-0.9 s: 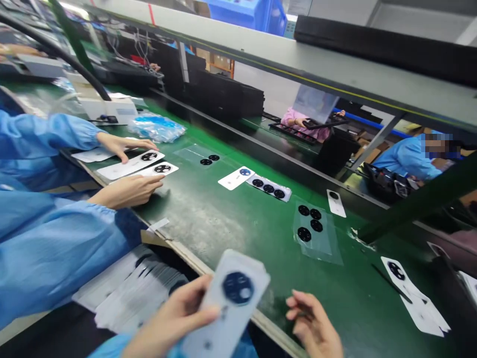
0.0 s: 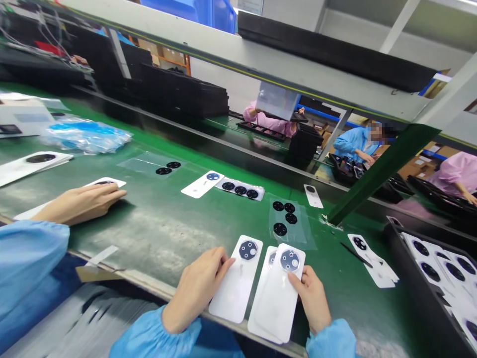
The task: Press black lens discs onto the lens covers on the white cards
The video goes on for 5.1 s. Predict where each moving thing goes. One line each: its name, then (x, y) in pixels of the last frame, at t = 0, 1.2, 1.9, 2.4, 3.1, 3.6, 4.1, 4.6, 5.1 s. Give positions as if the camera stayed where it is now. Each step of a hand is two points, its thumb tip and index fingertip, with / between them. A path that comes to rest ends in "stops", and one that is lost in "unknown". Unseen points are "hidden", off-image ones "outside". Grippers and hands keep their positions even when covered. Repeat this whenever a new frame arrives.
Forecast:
white phone back card with round lens cover: (280, 293) (339, 308) (334, 295) (333, 307) stops
left hand: (231, 257)/(225, 269) (274, 267)/(280, 266) (276, 264)/(281, 260) (291, 270)/(301, 270) (288, 275)/(301, 273) (298, 274)/(305, 268) (248, 248)/(253, 248) (244, 253)/(257, 247) (242, 251)/(258, 248)
right hand: (289, 271)/(291, 273) (338, 284)/(337, 267) (330, 281)/(325, 268) (332, 284)/(326, 275) (337, 284)/(324, 273) (333, 286)/(327, 277) (340, 287)/(336, 276) (344, 253)/(340, 252) (329, 228)/(330, 229)

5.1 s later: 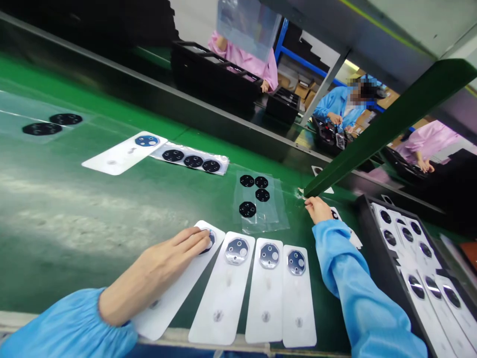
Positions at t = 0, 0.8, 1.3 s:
white phone back card with round lens cover: (180, 282) (181, 281) (206, 279)
left hand: (187, 252)/(215, 242) (194, 248)/(213, 243) (221, 277)/(232, 258)
right hand: (305, 205)/(306, 205) (333, 245)/(331, 244) (334, 276)/(328, 277)

